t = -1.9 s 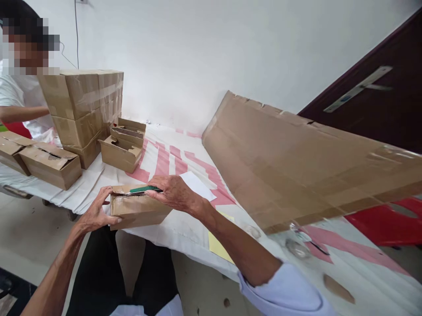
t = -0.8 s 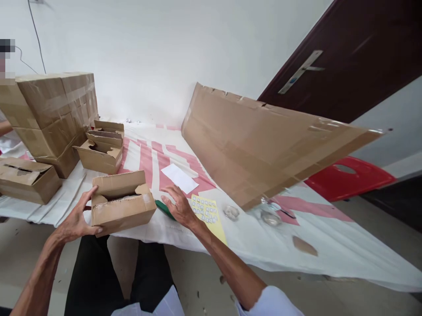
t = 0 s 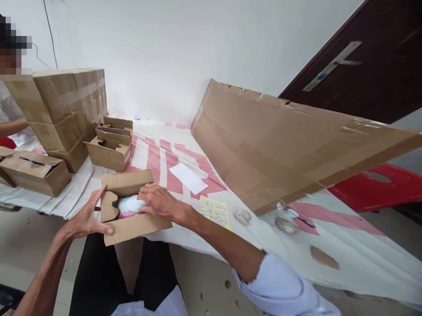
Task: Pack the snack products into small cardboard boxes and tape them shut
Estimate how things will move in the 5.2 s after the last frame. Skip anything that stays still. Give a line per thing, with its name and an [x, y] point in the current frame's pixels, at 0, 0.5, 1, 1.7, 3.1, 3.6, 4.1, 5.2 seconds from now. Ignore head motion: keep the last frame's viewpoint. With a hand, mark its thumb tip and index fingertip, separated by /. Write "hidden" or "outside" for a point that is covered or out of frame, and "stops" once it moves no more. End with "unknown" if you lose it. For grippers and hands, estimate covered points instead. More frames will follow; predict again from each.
small cardboard box: [133, 209] [133, 209] [133, 210] [132, 211] [132, 211] [132, 211] [132, 206] [106, 167]
pink packet with white lid: [131, 206] [130, 207] [129, 207] [131, 163] [124, 159] [125, 129] [98, 158] hidden
left hand: [114, 228]/[108, 183] [114, 230]/[109, 184] [113, 229]/[109, 184] [118, 172]/[109, 146] unknown
right hand: [141, 210]/[142, 207] [140, 212]/[133, 199] [136, 211]/[127, 199] [148, 151]/[139, 140] [136, 151]/[134, 160] [144, 134]/[140, 122] [144, 188]/[144, 182] [125, 162]/[125, 155]

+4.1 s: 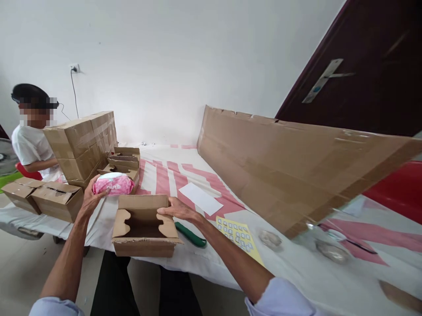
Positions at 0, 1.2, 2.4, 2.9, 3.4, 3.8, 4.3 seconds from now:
small cardboard box: [145, 228] [120, 191] [128, 163] stops
left hand: [110, 189]/[103, 176] [132, 208]/[123, 206] [137, 174]/[130, 173] [169, 211]/[163, 208] [208, 253]/[204, 241] [222, 245]/[210, 228] [218, 249]/[218, 247]
right hand: [156, 210]/[156, 204] [137, 185]/[137, 179] [255, 219]/[255, 222] [243, 218]/[249, 220] [249, 215]/[251, 219] [254, 212]/[258, 218] [238, 208]/[243, 213]

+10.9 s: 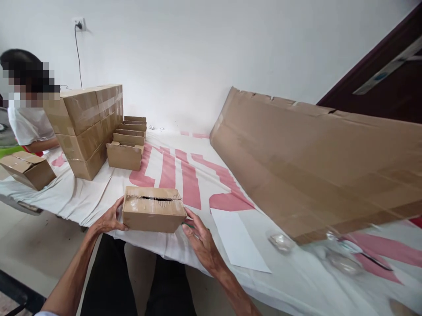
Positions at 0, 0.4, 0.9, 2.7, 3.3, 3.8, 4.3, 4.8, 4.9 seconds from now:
green utility knife: [189, 223] [189, 223] [189, 223] [189, 223] [189, 223] [191, 223] [193, 223] [159, 211] [151, 208]
small cardboard box with torn seam: [153, 210] [156, 210] [152, 216] [139, 205] [148, 218] [148, 219] [150, 222] stops
left hand: [130, 228]/[129, 195] [141, 234]/[131, 193] [153, 236]/[142, 192] [129, 218]/[120, 193] [127, 229]/[120, 204] [126, 231]/[125, 203] [128, 236]/[126, 207] stops
right hand: [184, 223]/[182, 208] [194, 211]/[191, 204] [147, 206]/[149, 208] [223, 218]/[217, 211] [221, 220]/[216, 218] [169, 214]/[164, 216] [191, 224]/[194, 221] [165, 211]/[162, 214] [152, 209]/[155, 211]

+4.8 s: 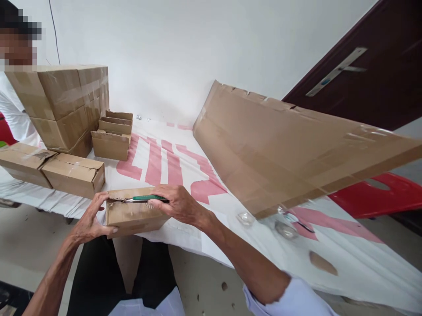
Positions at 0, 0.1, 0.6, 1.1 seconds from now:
green utility knife: [146, 198] [139, 196] [189, 184] hidden
left hand: [115, 226]/[114, 198] [116, 226]/[115, 198] [111, 227]/[110, 192] [112, 224]/[109, 185]
right hand: [152, 198]/[149, 201] [139, 197]/[142, 199] [185, 189]/[185, 191] [168, 196]/[163, 191]

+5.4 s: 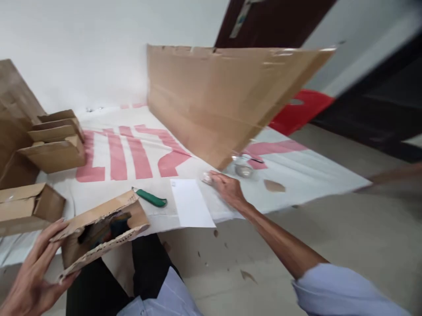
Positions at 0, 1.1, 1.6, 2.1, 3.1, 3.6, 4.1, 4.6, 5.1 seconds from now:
small cardboard box with torn seam: [102, 233] [82, 250] [86, 246] [86, 222] [39, 214] stops
blue snack packet: [109, 230] [104, 232] [105, 229] [94, 201] [83, 219] [101, 226] [89, 212] [79, 200] [93, 235]
left hand: [71, 262]/[68, 237] [94, 267]/[73, 216] [91, 264]/[76, 212] [82, 237]/[70, 196] [55, 229]/[66, 212] [83, 228]/[84, 233] [53, 225]/[69, 221] [20, 216]/[52, 207] [68, 244]/[67, 251]
right hand: [210, 178]/[205, 177] [202, 182]/[207, 178] [115, 221]/[110, 216] [105, 180]/[107, 187] [113, 202]/[110, 199] [115, 218]/[125, 218] [113, 204]/[121, 200] [111, 188]/[120, 184] [112, 207]/[121, 206]

